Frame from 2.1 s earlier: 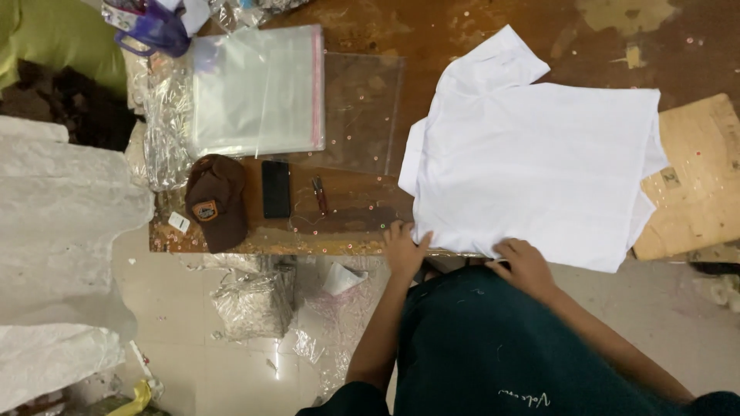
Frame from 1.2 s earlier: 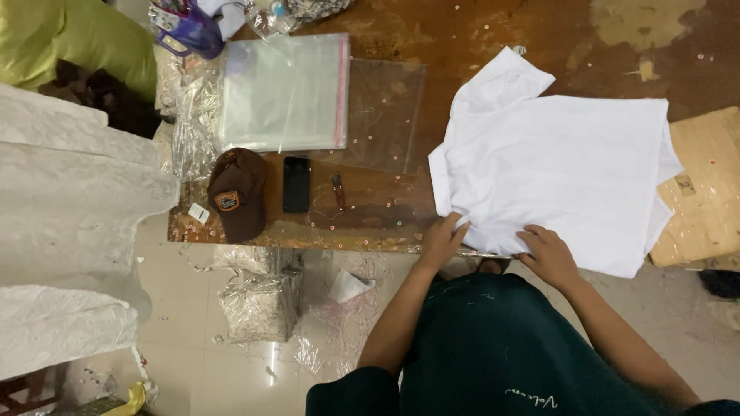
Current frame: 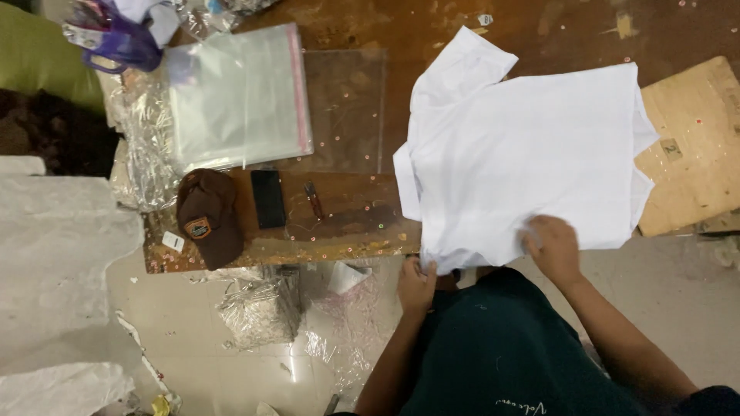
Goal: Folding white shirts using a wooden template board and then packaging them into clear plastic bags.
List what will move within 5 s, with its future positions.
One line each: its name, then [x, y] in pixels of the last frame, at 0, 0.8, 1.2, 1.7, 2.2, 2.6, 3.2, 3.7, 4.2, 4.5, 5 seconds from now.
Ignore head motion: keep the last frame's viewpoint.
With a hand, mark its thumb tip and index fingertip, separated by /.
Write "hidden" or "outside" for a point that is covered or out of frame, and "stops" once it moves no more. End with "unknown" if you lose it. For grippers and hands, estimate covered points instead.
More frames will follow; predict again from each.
white short-sleeved shirt: [523, 165] [515, 166] [508, 169] [507, 158] [503, 159] [503, 159] [503, 159] [503, 159] [503, 159] [503, 159] [513, 160]
wooden template board: [689, 148] [689, 148] [689, 148] [689, 148] [689, 148] [694, 149] [599, 125] [523, 105] [431, 170] [433, 168] [425, 152]
left hand: [434, 264]/[422, 262] [441, 198]/[424, 183] [463, 182]/[450, 162] [473, 189]/[461, 167] [465, 189]/[455, 167] [464, 200]/[448, 183] [448, 211]/[435, 190] [387, 198]/[378, 188] [378, 198]/[366, 192] [377, 197]/[365, 187] [382, 222]/[377, 225]
right hand: [518, 234]/[528, 222] [541, 228]/[560, 205] [535, 184]/[548, 159] [584, 205]/[587, 177] [731, 211]/outside outside unknown

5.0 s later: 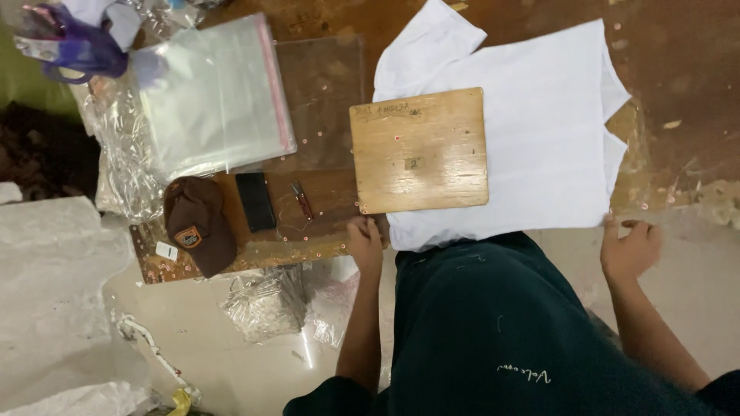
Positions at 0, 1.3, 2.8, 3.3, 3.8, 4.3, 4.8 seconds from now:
white short-sleeved shirt: [503, 141] [506, 127] [503, 139] [493, 143] [489, 138] [484, 146] [479, 140]
left hand: [371, 221]/[367, 223] [449, 213]/[450, 191] [414, 70]/[412, 69] [432, 142]/[431, 130] [536, 172]/[534, 142] [606, 186]/[614, 180] [548, 183]/[553, 158]
right hand: [610, 214]/[623, 225] [498, 218]/[497, 195] [577, 57]/[580, 49] [568, 107]/[579, 82] [610, 87]/[625, 58] [595, 81]/[592, 77] [541, 67]/[539, 57]

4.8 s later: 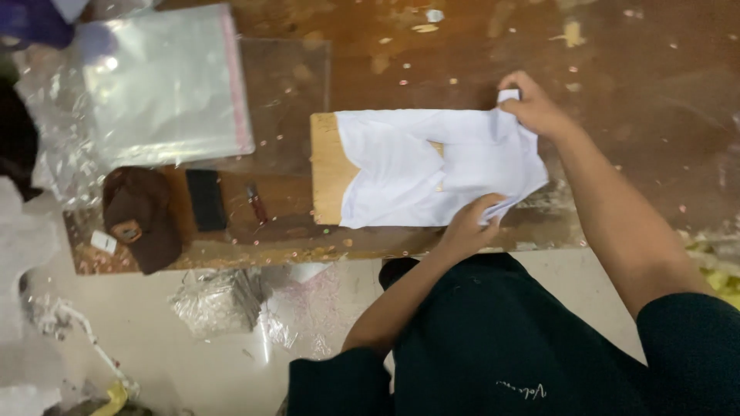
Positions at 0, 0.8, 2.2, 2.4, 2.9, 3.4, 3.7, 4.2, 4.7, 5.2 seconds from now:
white short-sleeved shirt: [442, 165] [371, 183] [433, 168] [430, 164] [434, 166] [441, 161] [464, 156] [466, 161] [426, 188] [424, 208]
wooden template board: [331, 169] [316, 179] [445, 240] [448, 238] [446, 239] [456, 236] [511, 213] [599, 256] [607, 134] [607, 134]
left hand: [494, 224]/[501, 200] [342, 240]/[329, 241] [376, 230]/[375, 217] [382, 215]/[376, 208] [384, 206]/[379, 202] [395, 208]/[386, 200] [413, 206]/[403, 198] [434, 214]/[428, 213] [378, 226]/[371, 226] [385, 239]/[371, 225]
right hand: [499, 108]/[499, 97] [359, 136]/[360, 113] [508, 197]/[506, 184] [491, 195]/[500, 195] [504, 198]/[510, 195] [461, 246]/[455, 245] [491, 227]/[491, 222] [620, 321]/[613, 314] [512, 182]/[526, 172] [468, 207]/[473, 198]

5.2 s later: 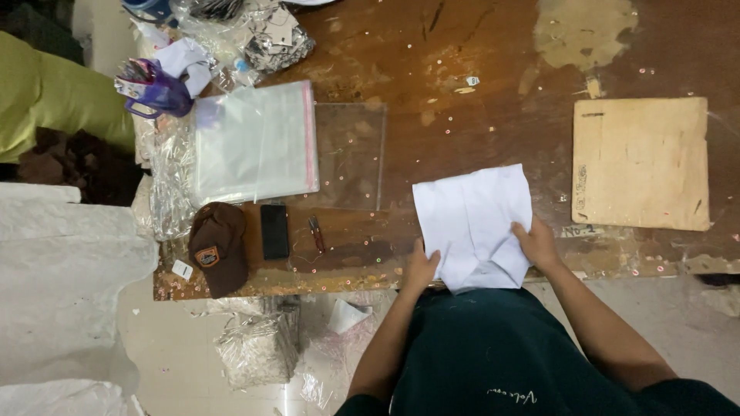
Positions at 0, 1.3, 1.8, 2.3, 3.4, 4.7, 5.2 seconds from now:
white short-sleeved shirt: [474, 225] [469, 200] [471, 209] [474, 209] [508, 215] [477, 229] [462, 186]
clear plastic bag: [342, 156] [342, 156] [342, 156] [343, 159] [405, 205] [440, 184] [471, 197]
left hand: [440, 251]/[425, 241] [455, 218]/[446, 198] [384, 191]/[383, 181] [365, 192]/[362, 192] [443, 245]/[441, 242] [485, 240]/[501, 229] [513, 268]/[524, 251]
right hand: [515, 224]/[518, 218] [478, 199]/[471, 203] [471, 210]/[483, 213] [474, 211]/[484, 215] [505, 223]/[514, 231] [489, 254]/[491, 242] [460, 212]/[470, 202]

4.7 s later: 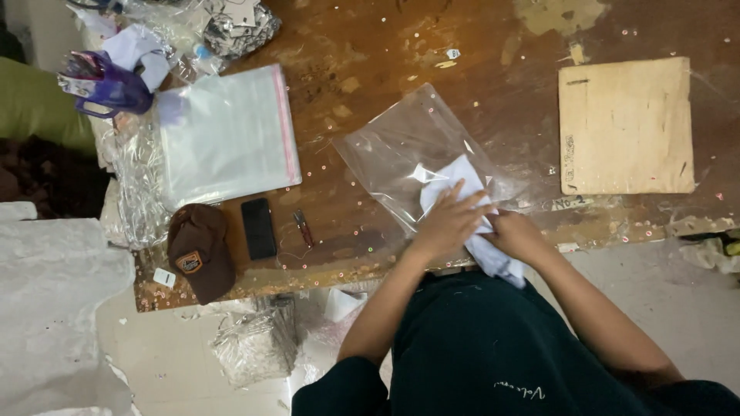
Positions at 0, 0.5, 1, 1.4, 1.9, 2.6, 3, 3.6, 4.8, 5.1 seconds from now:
white short-sleeved shirt: [468, 210] [450, 166] [453, 164] [449, 184] [452, 191] [457, 163] [438, 186] [429, 148] stops
clear plastic bag: [428, 168] [459, 180] [456, 183] [446, 185] [449, 192] [456, 163] [439, 190] [432, 167] stops
left hand: [479, 224]/[495, 211] [510, 252]/[520, 234] [507, 261]/[518, 242] [488, 255]/[486, 227] [432, 240]/[409, 222] [498, 206]/[492, 181] [434, 266]/[404, 236] [414, 245]/[413, 240] [385, 242]/[384, 228] [402, 254]/[407, 247]
right hand: [482, 236]/[483, 223] [450, 194]/[459, 183] [453, 189]/[471, 186] [441, 218]/[451, 189] [459, 232]/[480, 198] [459, 215]/[461, 210] [486, 251]/[488, 243] [462, 243]/[467, 225] [589, 205]/[595, 208] [505, 218]/[510, 218]

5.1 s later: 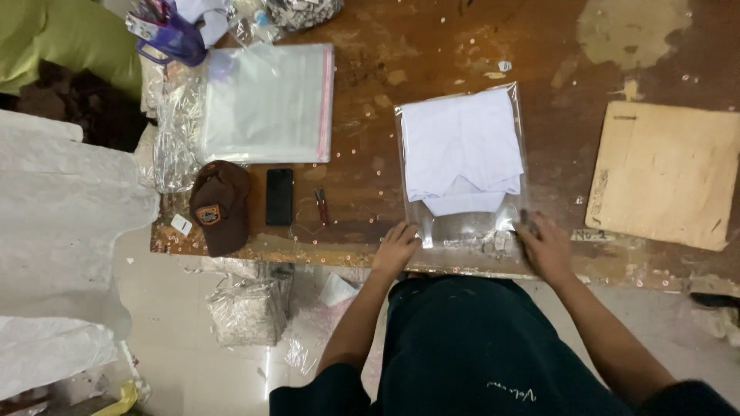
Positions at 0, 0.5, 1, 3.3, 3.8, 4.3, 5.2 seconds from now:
white short-sleeved shirt: [462, 150] [461, 166] [457, 158] hidden hidden hidden hidden
left hand: [412, 247]/[419, 241] [413, 225]/[411, 223] [457, 252]/[459, 226] [567, 297]/[575, 294] [498, 360]/[506, 360] outside outside
right hand: [522, 233]/[527, 234] [525, 210]/[527, 212] [472, 245]/[470, 219] unknown

